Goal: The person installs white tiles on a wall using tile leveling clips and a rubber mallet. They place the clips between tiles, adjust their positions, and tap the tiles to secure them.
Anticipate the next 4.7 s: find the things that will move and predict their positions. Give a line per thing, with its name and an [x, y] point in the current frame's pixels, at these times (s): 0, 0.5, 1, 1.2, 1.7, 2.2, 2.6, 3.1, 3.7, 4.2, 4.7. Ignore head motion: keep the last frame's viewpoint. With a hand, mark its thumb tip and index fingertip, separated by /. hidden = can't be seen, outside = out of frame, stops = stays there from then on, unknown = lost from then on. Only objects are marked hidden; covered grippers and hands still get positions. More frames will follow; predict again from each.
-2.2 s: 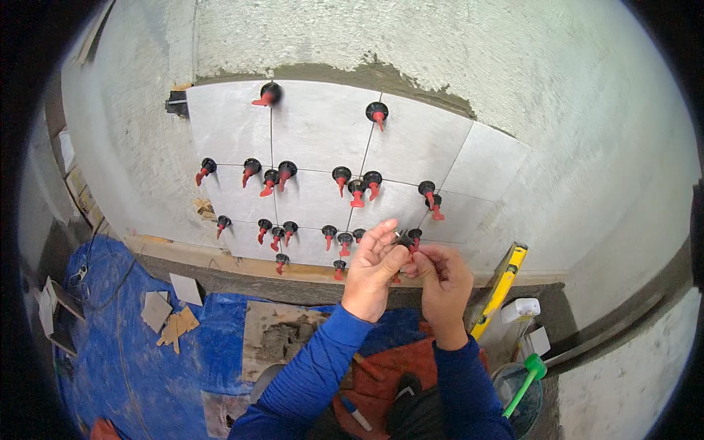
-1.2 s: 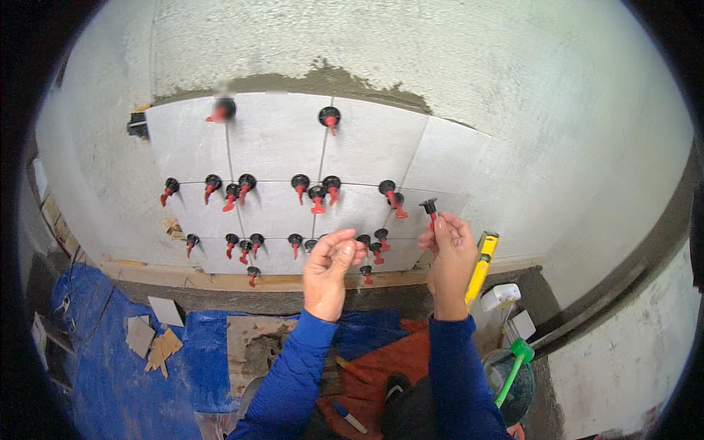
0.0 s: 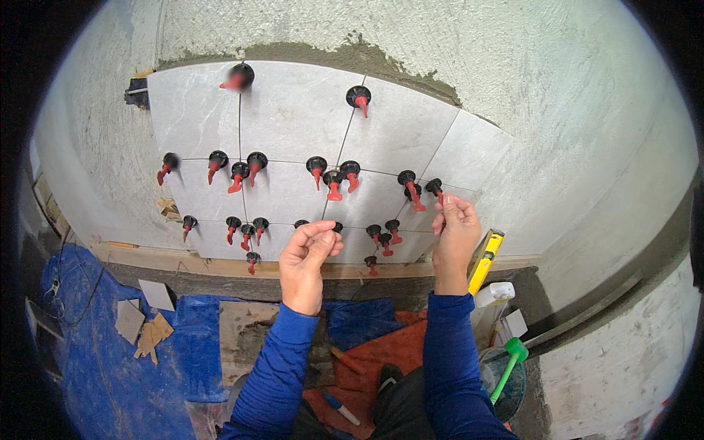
black and red tile leveling clip: [436, 190] [438, 194] [384, 242] [424, 218] [438, 196] [434, 194] [432, 186] [432, 187] [430, 184] [427, 184] [424, 184]
left hand: [326, 233]/[332, 225] [336, 239]/[341, 233] [374, 250]/[365, 223] [371, 245]/[366, 222] [346, 242]/[346, 232] [338, 240]/[340, 230] [338, 242]/[340, 232] [336, 237]/[340, 231] [336, 239]/[341, 233] [360, 254]/[361, 246] [374, 254]/[375, 247]
right hand: [447, 195]/[447, 197] [450, 198]/[449, 201] [393, 252]/[394, 245] [435, 230]/[433, 227] [448, 202]/[445, 203] [444, 198]/[443, 200] [442, 191]/[440, 191] [433, 198]/[441, 191] [433, 193]/[434, 199] [430, 190]/[435, 203] [427, 191]/[428, 203]

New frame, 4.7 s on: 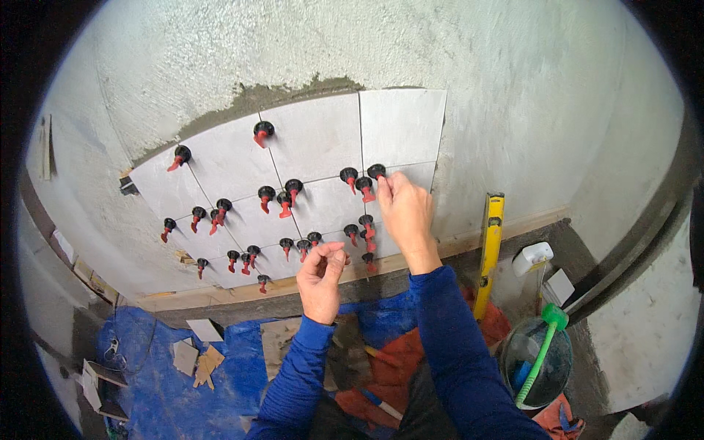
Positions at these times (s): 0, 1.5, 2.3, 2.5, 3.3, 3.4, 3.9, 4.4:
left hand: [340, 253]/[342, 246] [359, 176]/[380, 174] [364, 202]/[378, 200] [362, 195]/[358, 179] [366, 184]/[368, 171] [364, 183]/[369, 175] [368, 171]/[365, 170] [379, 168]/[377, 164]

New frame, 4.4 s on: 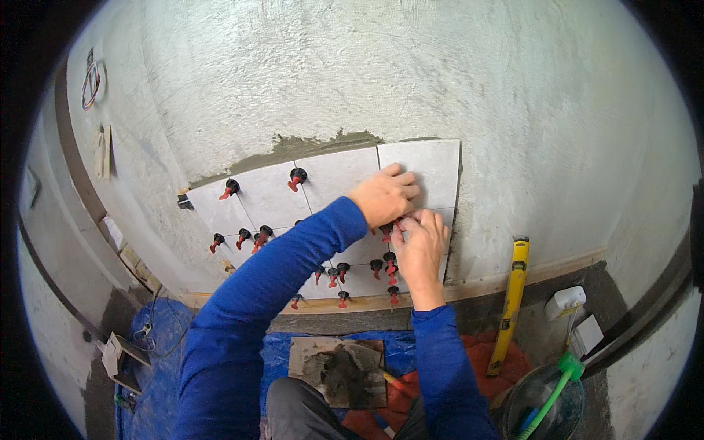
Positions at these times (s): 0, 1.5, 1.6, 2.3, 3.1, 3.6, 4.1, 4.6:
left hand: [401, 211]/[401, 208] [386, 205]/[398, 194] [379, 193]/[393, 178] [369, 180]/[388, 145] [393, 217]/[400, 205] [391, 217]/[394, 207] [400, 254]/[411, 251] [395, 234]/[410, 225]
right hand: [397, 231]/[402, 228] [421, 222]/[436, 215] [435, 217]/[455, 206] [435, 219]/[456, 197] [395, 233]/[422, 224] [396, 231]/[417, 225] [400, 233]/[421, 224] [398, 232]/[422, 218]

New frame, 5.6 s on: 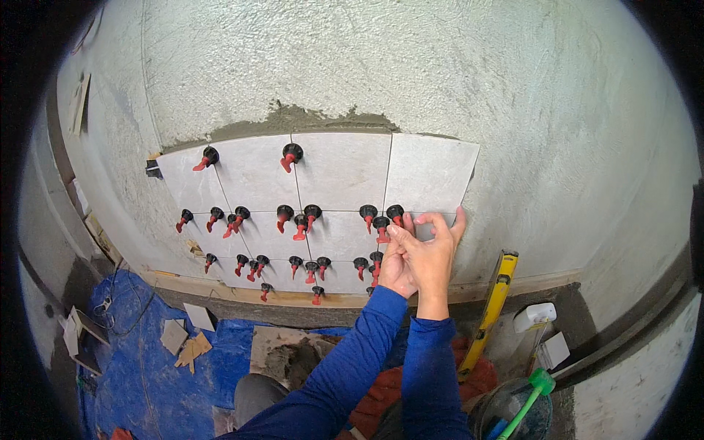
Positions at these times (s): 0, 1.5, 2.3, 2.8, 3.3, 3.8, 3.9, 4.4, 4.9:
black and red tile leveling clip: hidden hidden hidden [249, 435] [252, 435] [228, 428] [224, 424] [228, 417] [254, 366]
clear plastic bag: hidden hidden [249, 427] [249, 427] [249, 427] [230, 424] [229, 424] [219, 423] [219, 423]
left hand: [386, 226]/[403, 215] [380, 226]/[383, 212] [220, 371]/[220, 377] [255, 439]/[250, 438] [249, 437]/[247, 436] [232, 429]/[232, 429] [229, 428]/[229, 428] [231, 421]/[224, 416] [235, 371]/[244, 361]
right hand: [395, 229]/[421, 222] [391, 230]/[402, 228] [499, 237]/[507, 227] [449, 302]/[451, 283] [427, 312]/[427, 295] [382, 334]/[379, 322] [354, 350]/[350, 338] [365, 355]/[362, 346] [278, 377]/[271, 360]

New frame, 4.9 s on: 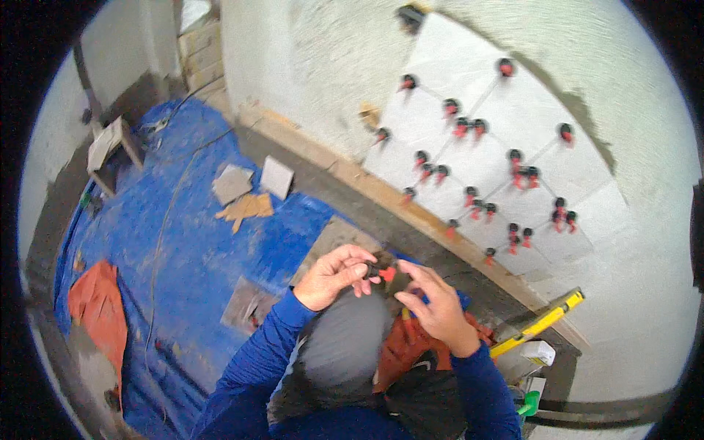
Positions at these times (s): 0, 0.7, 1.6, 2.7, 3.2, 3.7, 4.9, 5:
black and red tile leveling clip: [381, 272] [536, 270] [572, 244] [576, 240] [577, 238] [577, 237] [569, 233] [570, 233]
left hand: [356, 268]/[367, 260] [540, 285]/[542, 243] [474, 274]/[473, 265] [402, 306]/[399, 300] [400, 313]/[397, 305] [397, 316]/[394, 307] [560, 223]/[566, 235] [562, 223]/[569, 235]
right hand: [407, 295]/[408, 275] [541, 286]/[526, 286] [573, 252]/[563, 251] [578, 244]/[569, 245] [574, 243]/[578, 247] [577, 243]/[574, 248] [569, 244]/[571, 248] [569, 244]/[571, 248]

